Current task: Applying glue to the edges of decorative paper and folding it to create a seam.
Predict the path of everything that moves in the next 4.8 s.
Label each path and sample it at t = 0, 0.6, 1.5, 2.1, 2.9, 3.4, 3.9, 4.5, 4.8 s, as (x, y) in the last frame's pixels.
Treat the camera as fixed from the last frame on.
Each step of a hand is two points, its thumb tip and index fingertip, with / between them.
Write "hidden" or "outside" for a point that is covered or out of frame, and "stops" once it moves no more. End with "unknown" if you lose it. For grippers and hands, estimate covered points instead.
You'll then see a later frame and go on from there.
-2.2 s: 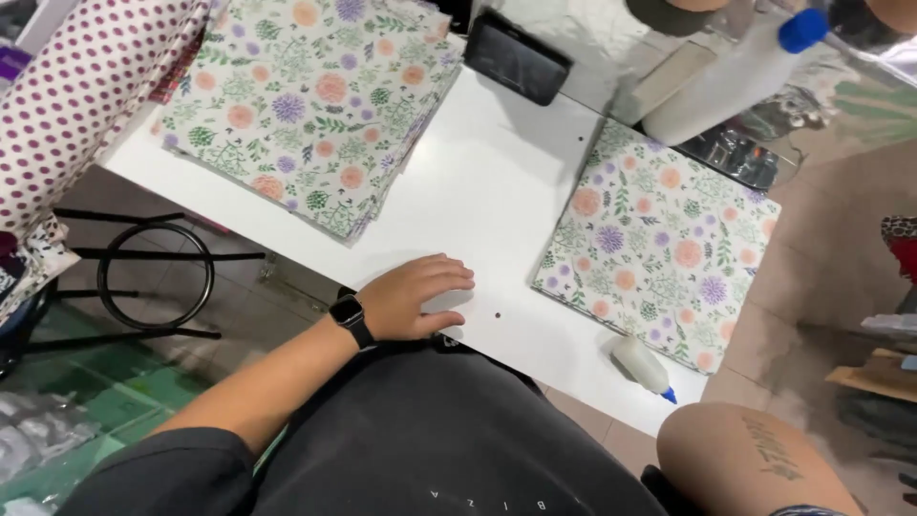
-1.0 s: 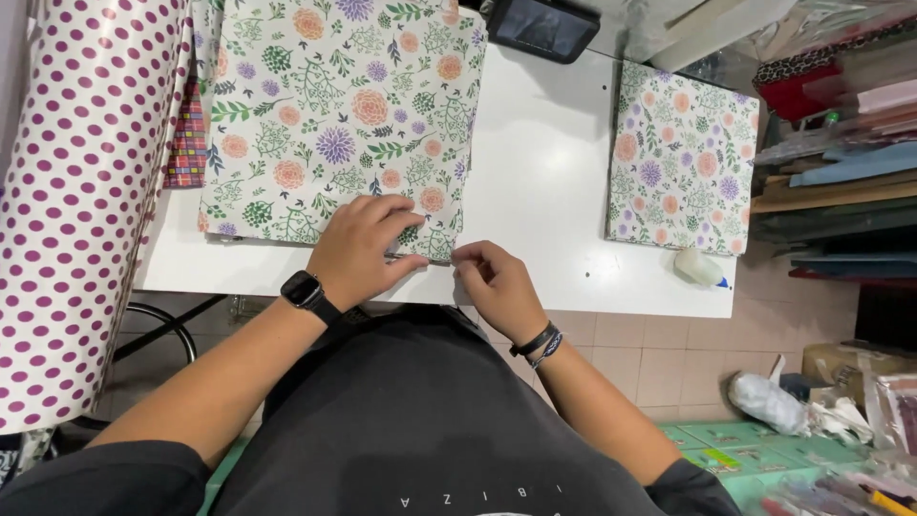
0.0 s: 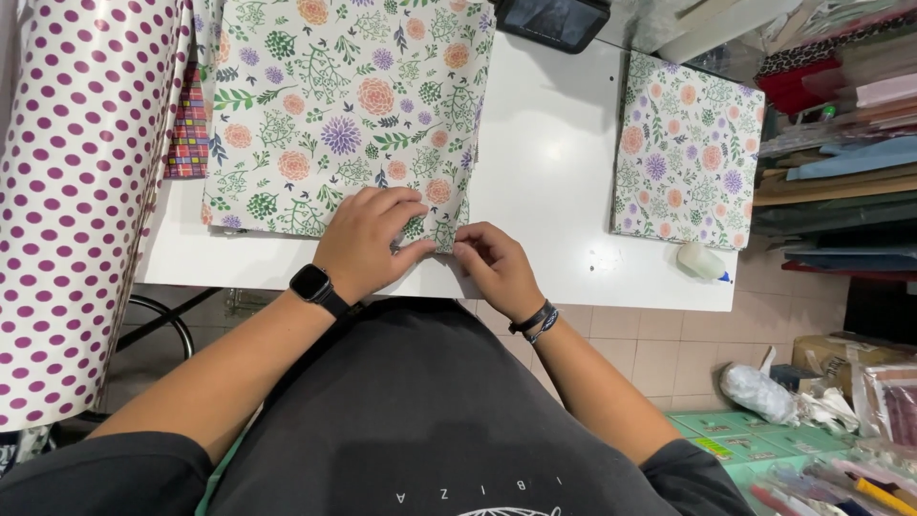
floral paper sheet: (344, 123) (344, 122) (379, 134) (441, 194) (473, 182) (465, 195) (453, 191) (421, 174) (400, 175)
small glue bottle with blue tip: (702, 262) (702, 262) (702, 262) (702, 262) (702, 262) (716, 263) (770, 191) (630, 91) (597, 56)
left hand: (432, 244)/(425, 211) (437, 249)/(425, 211) (482, 237)/(475, 242) (516, 344)/(509, 333) (551, 296)/(571, 265) (581, 264)/(572, 215) (584, 252)/(562, 187) (535, 214)/(544, 114) (514, 192)/(525, 112)
right hand: (454, 243)/(450, 236) (443, 234)/(462, 232) (445, 270)/(457, 271) (593, 213)/(589, 185) (700, 195)/(699, 175) (706, 282)/(714, 257) (739, 204)/(744, 179) (610, 80)/(615, 77) (584, 36)/(561, 62)

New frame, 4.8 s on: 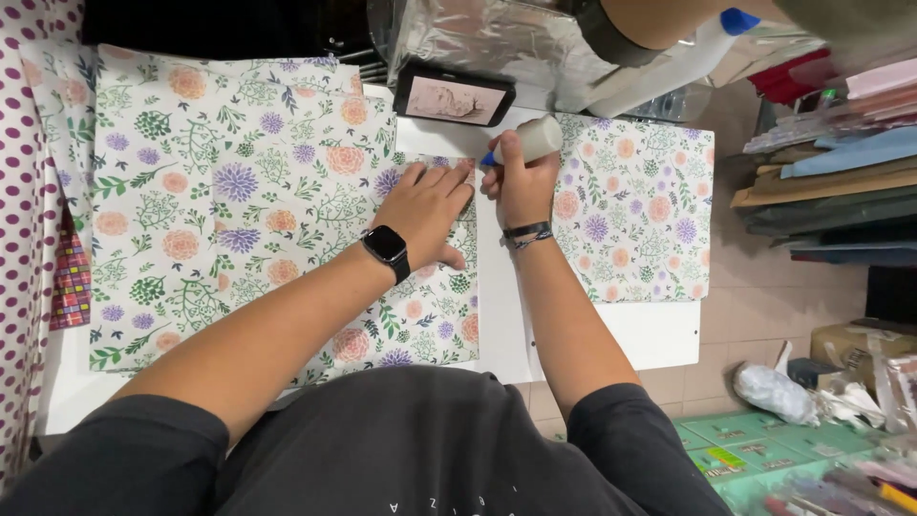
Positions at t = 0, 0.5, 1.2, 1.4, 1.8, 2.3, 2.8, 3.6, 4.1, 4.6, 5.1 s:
floral paper sheet: (344, 267) (344, 256) (343, 258) (342, 257) (341, 257) (337, 259) (334, 256) (330, 251) (333, 246) (344, 266) (418, 330)
small glue bottle with blue tip: (527, 142) (513, 132) (510, 154) (509, 167) (511, 194) (512, 232) (511, 273) (510, 329) (542, 344) (611, 337) (664, 311)
left hand: (463, 270)/(468, 190) (462, 269)/(462, 190) (463, 269)/(458, 193) (464, 269)/(457, 193) (463, 270)/(454, 199) (462, 273)/(449, 201) (464, 273)/(453, 195) (458, 273)/(444, 203) (459, 274)/(441, 209) (470, 283)/(444, 215) (513, 305)/(477, 269)
right hand: (512, 123)/(496, 143) (493, 128)/(501, 118) (490, 151)/(492, 145) (489, 162)/(492, 158) (491, 190)/(495, 181) (489, 226)/(494, 221) (488, 268)/(493, 263) (490, 325)/(492, 321) (547, 339)/(529, 332) (590, 348)/(613, 342) (660, 332)/(674, 305)

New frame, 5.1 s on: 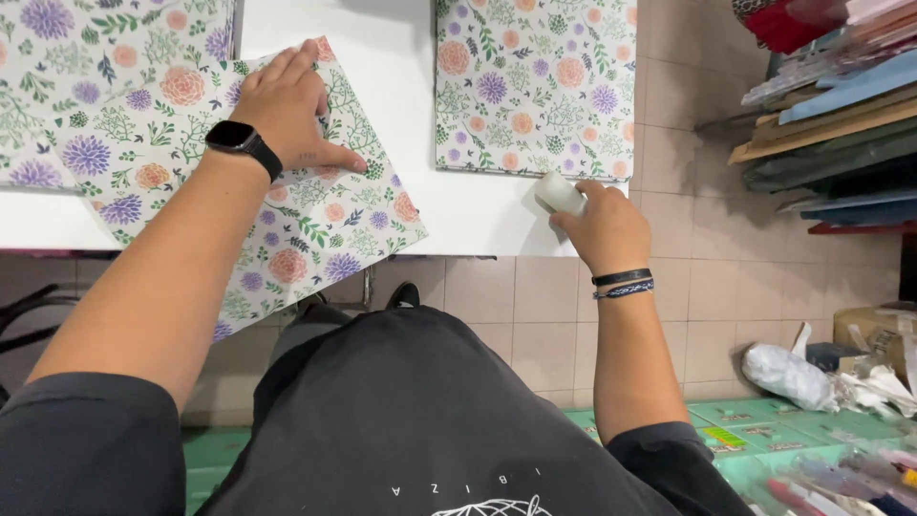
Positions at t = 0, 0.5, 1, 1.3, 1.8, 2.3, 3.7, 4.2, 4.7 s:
floral paper sheet: (241, 183) (304, 255) (340, 263) (364, 257) (366, 260) (345, 239) (365, 234) stops
left hand: (363, 168)/(321, 126) (379, 226)/(331, 198) (372, 233)/(328, 212) (349, 244)/(319, 227) (312, 247)/(298, 244) (284, 278)/(279, 278) (345, 219)/(345, 187) (340, 219)/(347, 198) (334, 220)/(348, 203)
right hand: (556, 218)/(576, 190) (534, 245)/(559, 233) (434, 278)/(441, 284) (447, 267)/(448, 270) (459, 270)/(461, 273) (453, 244)/(462, 242) (375, 214)/(375, 186) (378, 218)/(375, 201) (380, 222)/(378, 207)

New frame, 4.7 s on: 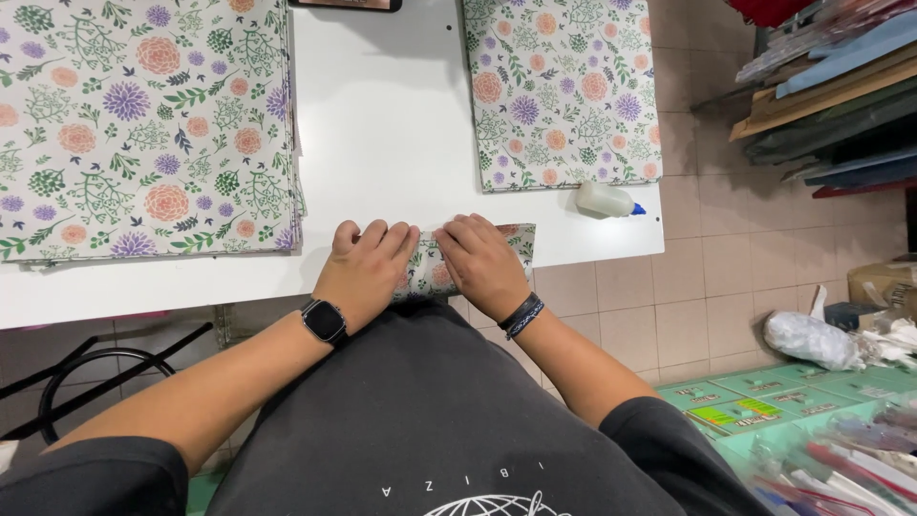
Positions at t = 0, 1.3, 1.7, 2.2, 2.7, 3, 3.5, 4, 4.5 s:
left hand: (400, 251)/(411, 233) (414, 255)/(432, 238) (422, 261)/(433, 240) (419, 257)/(439, 241) (406, 253)/(418, 242) (401, 258)/(421, 239) (399, 245)/(408, 244) (402, 244)/(408, 244) (413, 247)/(411, 246)
right hand: (439, 246)/(436, 232) (453, 263)/(457, 234) (458, 272)/(470, 235) (469, 282)/(493, 230) (494, 282)/(522, 226) (485, 269)/(514, 225) (451, 244)/(451, 227) (427, 248)/(428, 222) (430, 248)/(427, 221)

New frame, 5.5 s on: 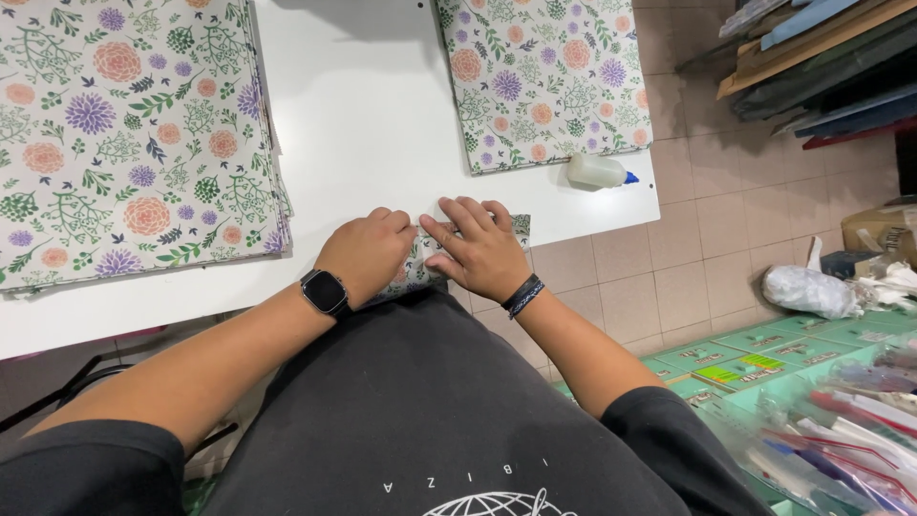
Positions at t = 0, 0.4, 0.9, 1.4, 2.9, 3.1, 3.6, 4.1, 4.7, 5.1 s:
left hand: (400, 247)/(400, 244) (400, 250)/(402, 242) (400, 254)/(409, 233) (391, 252)/(391, 240) (341, 259)/(337, 233) (343, 254)/(342, 234) (388, 273)/(399, 260) (390, 271)/(393, 255) (380, 243)/(373, 244) (386, 240)/(377, 238)
right hand: (423, 263)/(422, 219) (429, 272)/(431, 217) (442, 271)/(457, 214) (475, 262)/(502, 207) (482, 250)/(517, 202) (486, 238)/(516, 196) (504, 226)/(506, 208) (491, 227)/(490, 215) (429, 248)/(428, 225) (427, 246)/(433, 217)

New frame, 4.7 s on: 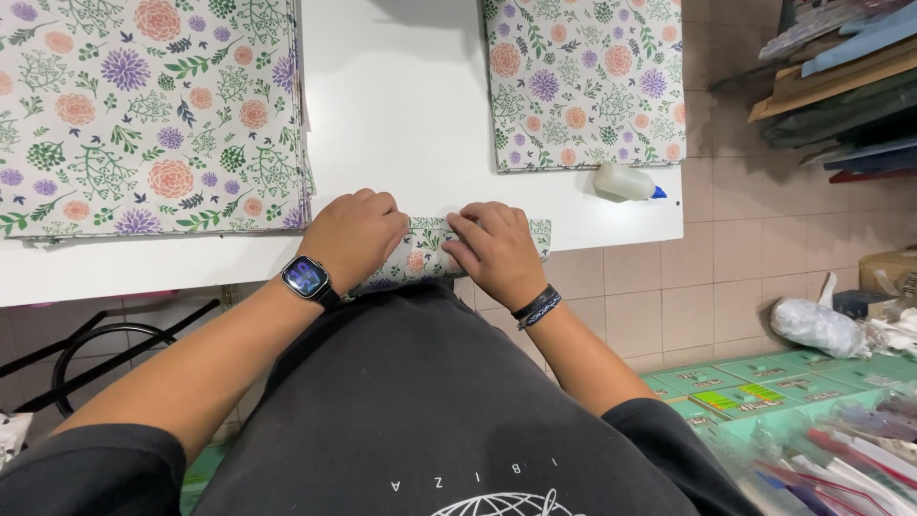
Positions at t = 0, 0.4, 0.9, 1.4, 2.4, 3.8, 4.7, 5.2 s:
left hand: (399, 231)/(392, 231) (406, 229)/(396, 226) (406, 233)/(401, 229) (409, 229)/(404, 225) (385, 265)/(387, 237) (388, 262)/(398, 232) (414, 255)/(413, 221) (399, 252)/(395, 214)
right hand: (448, 241)/(449, 218) (446, 239)/(455, 211) (443, 239)/(437, 212) (426, 225)/(426, 220) (425, 208)/(427, 209) (421, 234)/(422, 232) stops

